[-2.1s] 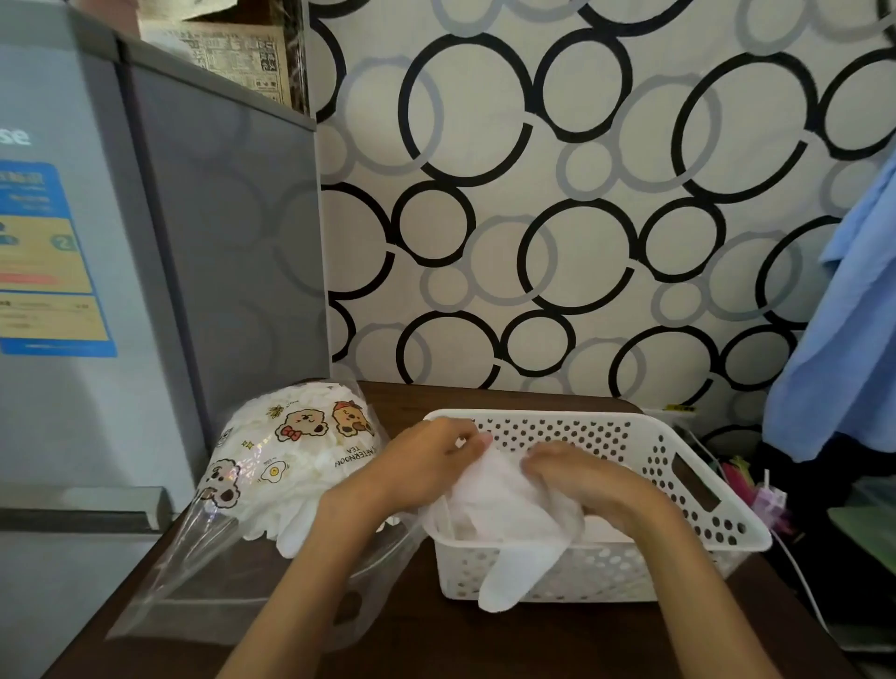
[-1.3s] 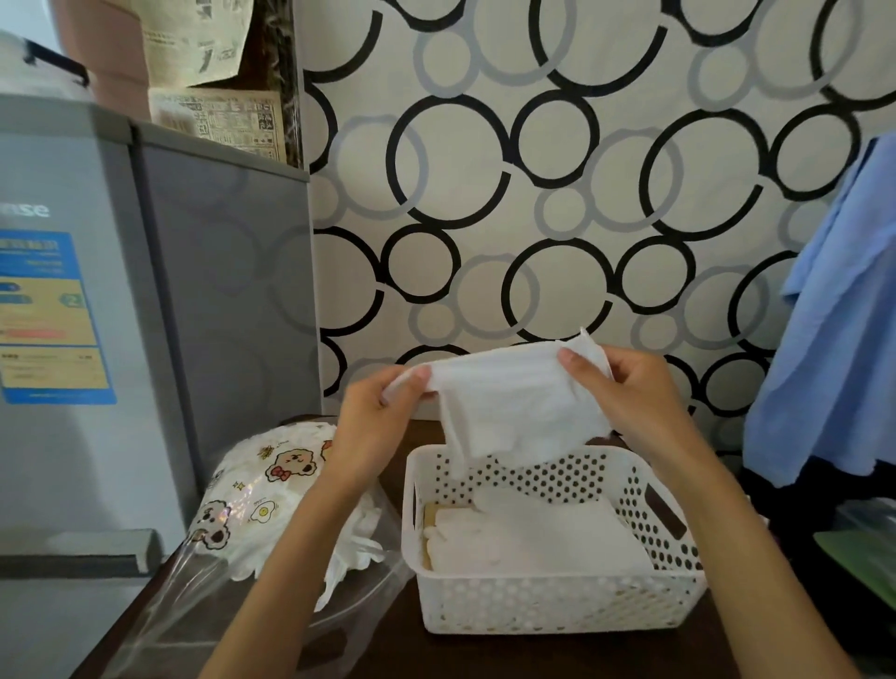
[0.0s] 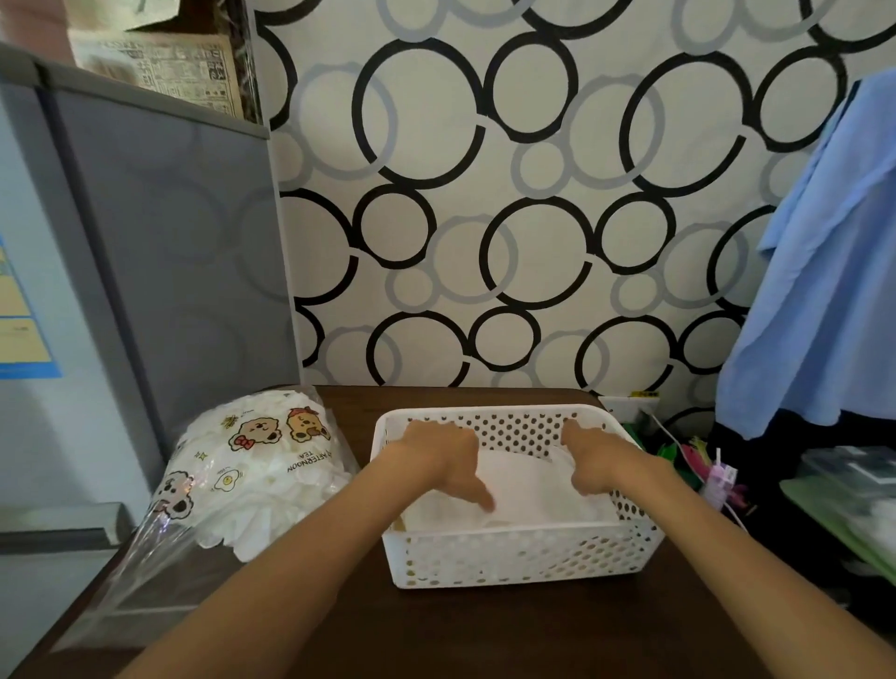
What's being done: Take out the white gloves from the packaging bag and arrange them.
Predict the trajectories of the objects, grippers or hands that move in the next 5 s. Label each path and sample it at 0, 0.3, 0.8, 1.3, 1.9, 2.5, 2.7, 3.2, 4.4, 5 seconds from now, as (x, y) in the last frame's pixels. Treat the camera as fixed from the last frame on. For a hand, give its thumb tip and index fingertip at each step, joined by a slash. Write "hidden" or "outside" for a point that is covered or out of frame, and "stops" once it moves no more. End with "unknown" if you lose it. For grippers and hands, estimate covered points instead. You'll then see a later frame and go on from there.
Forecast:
white glove: (521, 490) (503, 488) (491, 494) (490, 477) (474, 488) stops
white glove: hidden hidden hidden hidden hidden hidden hidden (261, 542) (258, 528) (199, 574)
clear plastic bag with cartoon bears: (231, 504) (231, 504) (231, 504) (231, 504) (244, 488) (217, 511) (214, 517) (203, 518) (175, 509) outside
left hand: (497, 495)/(464, 470) (429, 472)/(434, 454) (444, 525)/(463, 471) (461, 481)/(460, 425) (222, 484)/(226, 503) (278, 485)/(279, 489) (266, 465)/(272, 464) (275, 450)/(271, 453) (274, 456)/(277, 452) (177, 541)/(192, 555)
right hand: (578, 477)/(564, 421) (583, 467)/(571, 407) (536, 531)/(506, 460) (524, 479)/(504, 434) (293, 555)/(289, 549) (308, 506)/(308, 506) (285, 515)/(291, 512) (275, 575)/(295, 563) (308, 505)/(284, 494) (193, 573)/(193, 547)

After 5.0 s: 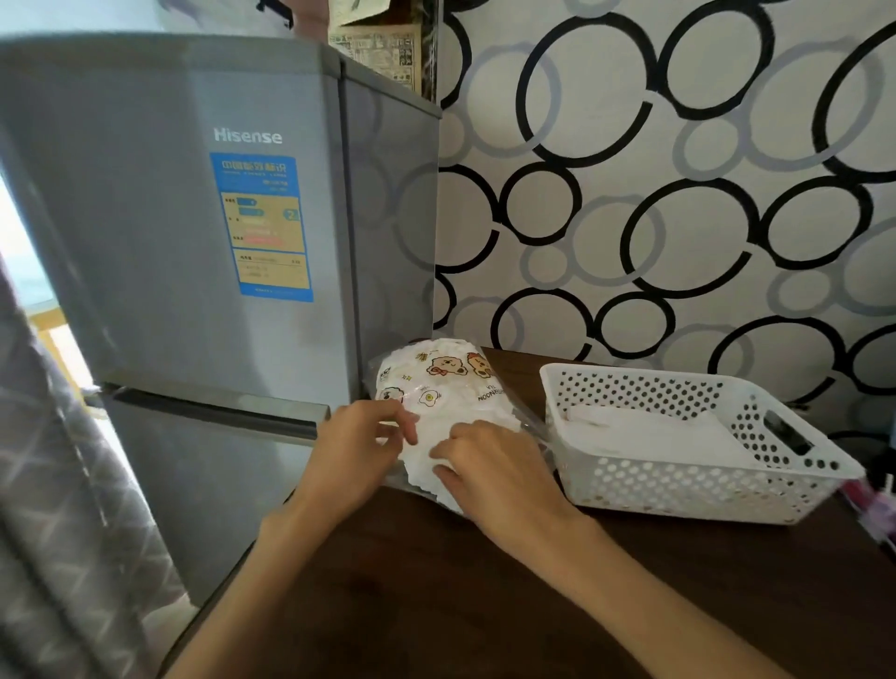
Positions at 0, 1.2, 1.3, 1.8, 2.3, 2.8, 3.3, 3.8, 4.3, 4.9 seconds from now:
white glove: (427, 455) (460, 431) (464, 422) (425, 430) (393, 418) (498, 399) (589, 431) (596, 382) (584, 401) (642, 386)
left hand: (398, 432)/(417, 442) (461, 428)/(452, 391) (468, 412)/(464, 385) (399, 348)/(429, 355) (371, 302)/(372, 306) (421, 317)/(399, 286) (610, 374)/(606, 405) (618, 386)/(588, 368) (604, 346)/(593, 346) (583, 351)/(577, 359)
right hand: (428, 452)/(419, 436) (473, 364)/(462, 368) (484, 354)/(472, 353) (457, 493)/(453, 450) (473, 454)/(457, 433) (553, 389)/(546, 375) (622, 404)/(611, 379) (639, 347)/(626, 331) (627, 373)/(599, 380) (721, 317)/(695, 327)

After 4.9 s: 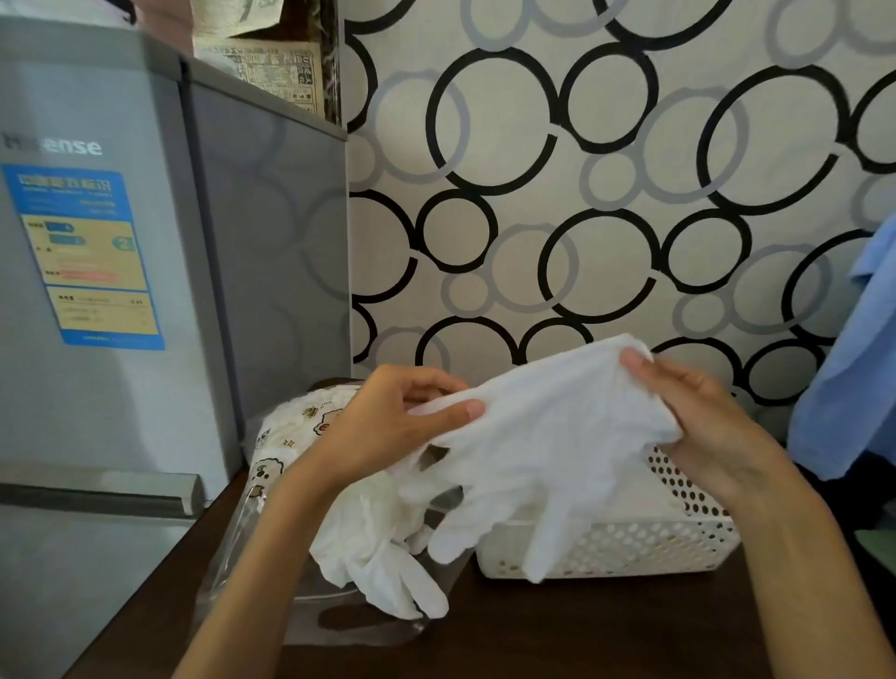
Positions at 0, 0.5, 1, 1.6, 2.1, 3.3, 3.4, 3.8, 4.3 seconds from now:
white glove: (546, 441) (531, 377) (580, 470) (592, 481) (586, 487) (568, 486) stops
white glove: hidden hidden hidden hidden hidden hidden hidden (375, 511) (384, 487)
clear plastic bag with cartoon bears: (294, 483) (294, 483) (294, 483) (294, 483) (294, 483) (351, 489) (359, 481) (362, 477) (356, 473)
left hand: (480, 402)/(476, 410) (403, 330)/(432, 338) (543, 393)/(534, 393) (550, 493)/(544, 477) (537, 491)/(532, 478) (355, 482)/(354, 479) (359, 469)/(358, 468) (370, 431)/(364, 432) (392, 504)/(389, 427)
right hand: (623, 357)/(598, 368) (614, 292)/(594, 305) (645, 418)/(638, 425) (651, 449)/(643, 419) (632, 448)/(613, 442) (375, 557)/(384, 545) (374, 559)/(384, 538) (374, 502)/(389, 502) (373, 483)/(400, 495)

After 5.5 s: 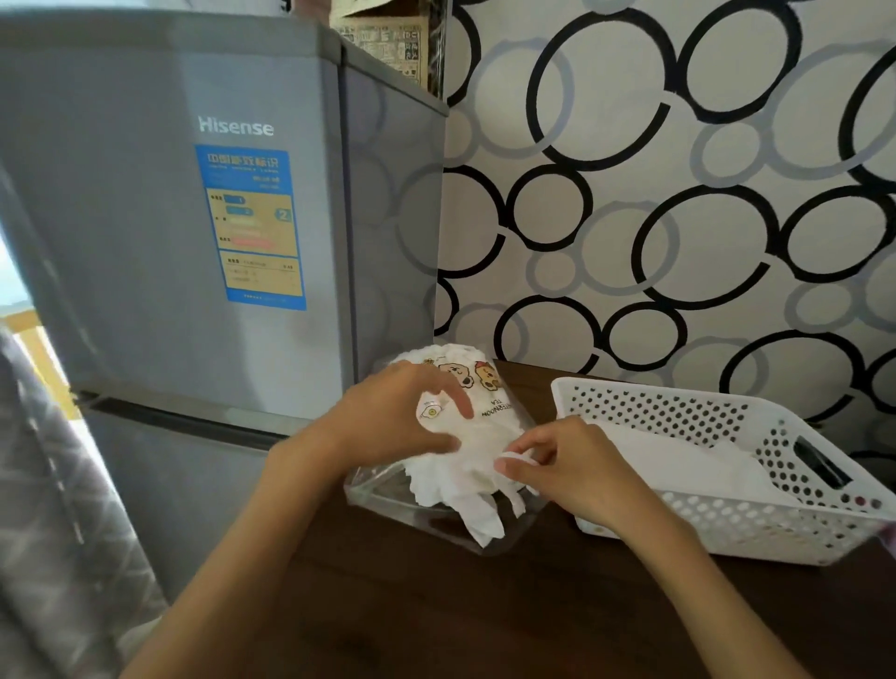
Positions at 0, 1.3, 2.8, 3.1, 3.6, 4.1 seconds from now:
white glove: (476, 462) (453, 483) (498, 437) (530, 407) (621, 369) (685, 379)
left hand: (467, 445)/(476, 416) (428, 431)/(423, 416) (510, 439)/(502, 377) (473, 362)/(471, 378) (561, 297)/(578, 322) (620, 308)/(613, 363)
right hand: (490, 462)/(494, 449) (452, 489)/(480, 484) (507, 373)/(492, 373) (524, 364)/(525, 360) (663, 300)/(674, 343) (782, 290)/(790, 347)

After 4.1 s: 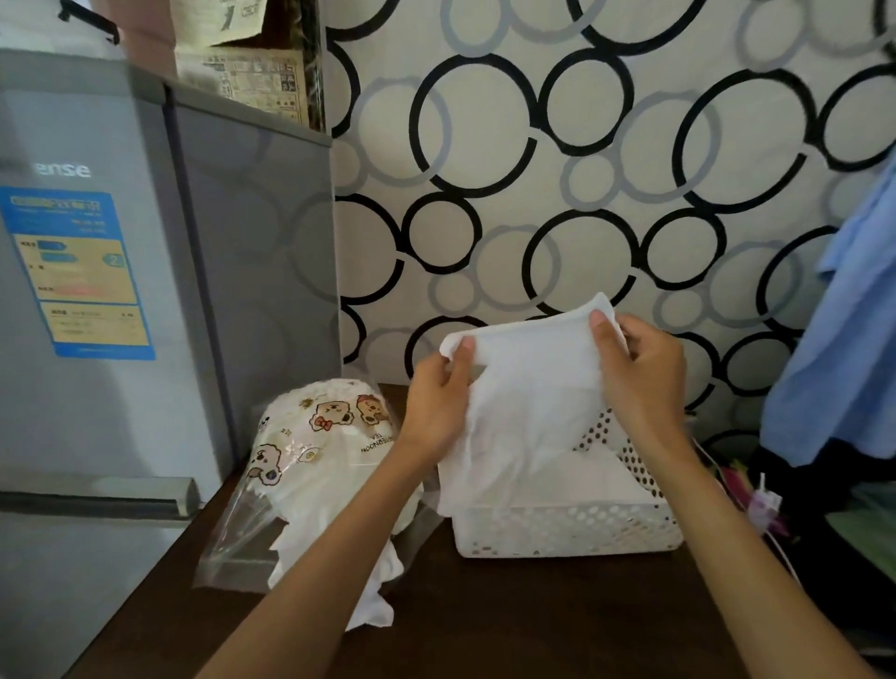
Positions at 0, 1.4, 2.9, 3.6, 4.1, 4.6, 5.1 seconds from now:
white glove: (525, 399) (562, 478) (528, 514) stops
white glove: (350, 560) (350, 560) (336, 541) (382, 469) (479, 433) (494, 470) (557, 458)
left hand: (471, 336)/(466, 389) (483, 512)/(493, 516) (280, 519)/(306, 485) (365, 483)/(343, 384) (465, 381)/(451, 415) (494, 428)/(480, 446) (501, 402)/(525, 410)
right hand: (598, 311)/(609, 362) (624, 488)/(618, 460) (351, 516)/(367, 550) (397, 422)/(398, 434) (513, 384)/(535, 433) (527, 414)/(520, 434) (602, 357)/(608, 374)

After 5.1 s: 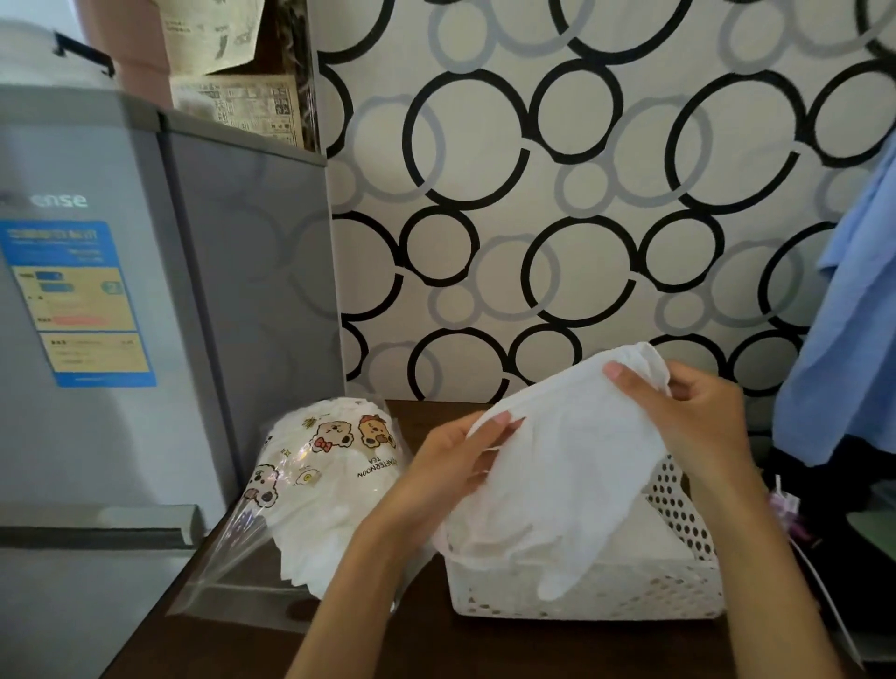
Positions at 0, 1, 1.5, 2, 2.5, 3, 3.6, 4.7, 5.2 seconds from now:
white glove: (567, 469) (543, 499) (555, 513) (539, 517) (562, 517) (546, 500) (544, 513) stops
white glove: hidden hidden hidden hidden hidden hidden (328, 568) (341, 551) (326, 570)
left hand: (506, 413)/(531, 421) (512, 431)/(500, 444) (519, 429)/(528, 415) (506, 522)/(496, 510) (524, 544)/(532, 478) (521, 489)/(521, 441) (269, 561)/(303, 537) (300, 557)/(293, 524) (300, 549)/(293, 537)
right hand: (608, 363)/(615, 380) (604, 443)/(610, 470) (627, 468)/(616, 425) (584, 564)/(565, 503) (598, 548)/(558, 483) (597, 531)/(556, 465) (360, 560)/(322, 521) (346, 486)/(347, 485) (323, 573)/(341, 524)

